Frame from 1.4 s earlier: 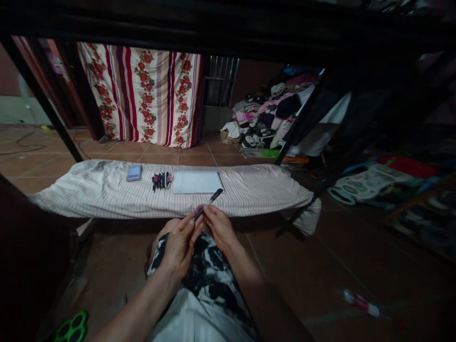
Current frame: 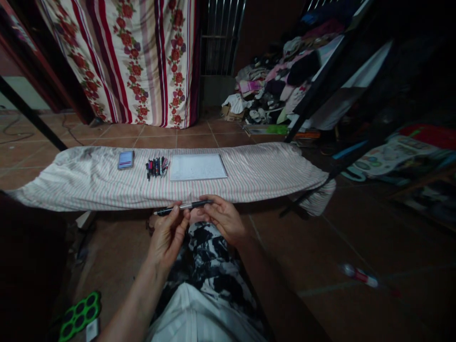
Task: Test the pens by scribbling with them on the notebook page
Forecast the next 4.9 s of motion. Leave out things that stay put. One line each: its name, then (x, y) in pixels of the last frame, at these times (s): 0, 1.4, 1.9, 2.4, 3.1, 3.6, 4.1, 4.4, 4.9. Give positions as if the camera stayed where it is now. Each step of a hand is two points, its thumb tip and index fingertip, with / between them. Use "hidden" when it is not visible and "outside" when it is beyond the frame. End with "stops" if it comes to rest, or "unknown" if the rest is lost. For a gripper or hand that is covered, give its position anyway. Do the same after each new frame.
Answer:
black and clear pen: (185, 206) (185, 216) (185, 216) (188, 217) stops
left hand: (179, 210)/(178, 205) (185, 223)/(183, 214) (179, 229)/(186, 210) (182, 225)/(187, 211) stops

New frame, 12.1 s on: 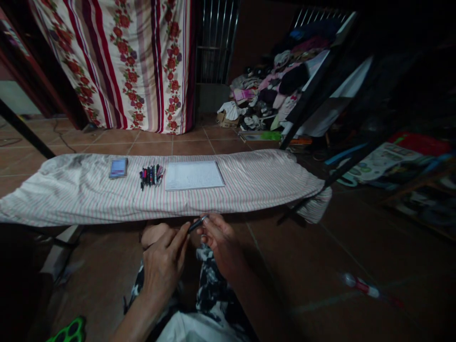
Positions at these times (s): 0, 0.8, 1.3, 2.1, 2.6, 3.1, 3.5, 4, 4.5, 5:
black and clear pen: (192, 228) (192, 174) (191, 176) (194, 178) stops
small pen tip cone: hidden hidden hidden (207, 171) (206, 172) (207, 173) (206, 175) (207, 177) (205, 179) (201, 181)
left hand: (185, 238)/(188, 224) (190, 178)/(191, 175) (190, 179)/(191, 176) (193, 181)/(193, 178) stops

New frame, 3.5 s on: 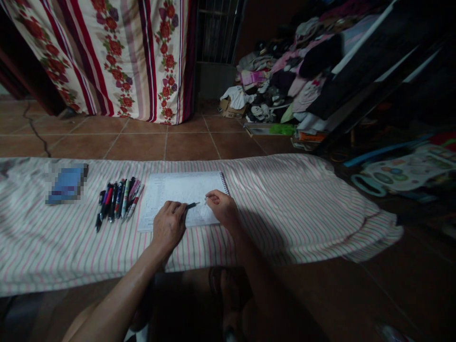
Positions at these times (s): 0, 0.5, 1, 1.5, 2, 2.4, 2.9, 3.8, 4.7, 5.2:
small pen tip cone: (206, 199) (206, 202) (204, 206) (196, 210) (202, 204) (203, 205) (208, 203) stops
left hand: (186, 211)/(188, 205) (186, 211)/(187, 205) (186, 211)/(188, 205) (185, 211)/(187, 205) (186, 210)/(187, 205) (186, 211)/(187, 205) (186, 211)/(186, 205) (187, 211)/(188, 205) (184, 214)/(187, 206) (175, 217)/(181, 208)
right hand: (210, 201)/(206, 199) (211, 205)/(208, 203) (208, 206)/(204, 206) (198, 210)/(195, 210) (205, 207)/(202, 207) (207, 206)/(204, 206) (212, 206)/(209, 205) (215, 199)/(209, 196) (205, 202)/(201, 203) (216, 200)/(212, 201)

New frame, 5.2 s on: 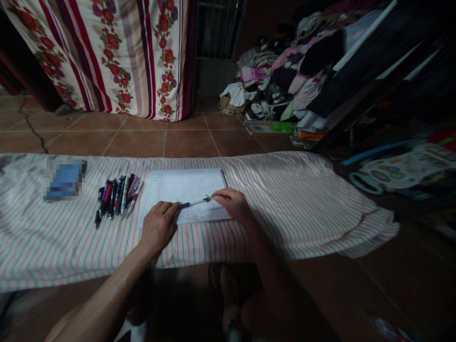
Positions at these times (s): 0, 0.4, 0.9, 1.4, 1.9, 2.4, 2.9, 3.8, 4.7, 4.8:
thin ink refill: (201, 200) (208, 198) (194, 189) (190, 195) (196, 194) (198, 194) (189, 196) (189, 193) (189, 189) (189, 190)
left hand: (175, 214)/(180, 205) (170, 210)/(173, 203) (178, 212)/(178, 204) (180, 211)/(180, 205) (180, 211)/(183, 206) (182, 212)/(185, 206) stops
right hand: (215, 197)/(212, 197) (226, 194)/(222, 195) (207, 189)/(204, 189) (200, 194)/(197, 194) (202, 195)/(198, 195) (202, 193)/(199, 194) (209, 200)/(198, 201) (205, 199)/(196, 197) (207, 197)/(199, 192) (206, 197)/(199, 193)

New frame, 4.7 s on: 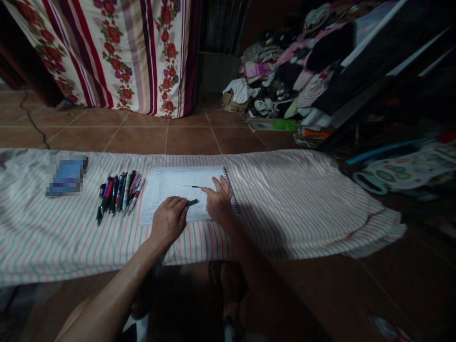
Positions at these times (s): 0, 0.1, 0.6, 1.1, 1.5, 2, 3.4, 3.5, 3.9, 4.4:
black pen grip sleeve: hidden hidden hidden hidden hidden hidden (196, 191) (201, 189) (218, 186) (231, 190)
left hand: (187, 208)/(191, 202) (187, 208)/(191, 202) (187, 208)/(190, 202) (187, 208)/(191, 203) (187, 207)/(189, 201) (185, 206)/(188, 197) (180, 204)/(184, 199) stops
right hand: (210, 195)/(201, 190) (209, 195)/(201, 191) (206, 196)/(202, 194) (205, 196)/(201, 197) (211, 189)/(206, 187) (209, 188)/(204, 185) (200, 191)/(198, 186) (204, 188)/(203, 185) (220, 181)/(218, 177) (230, 181)/(232, 180)

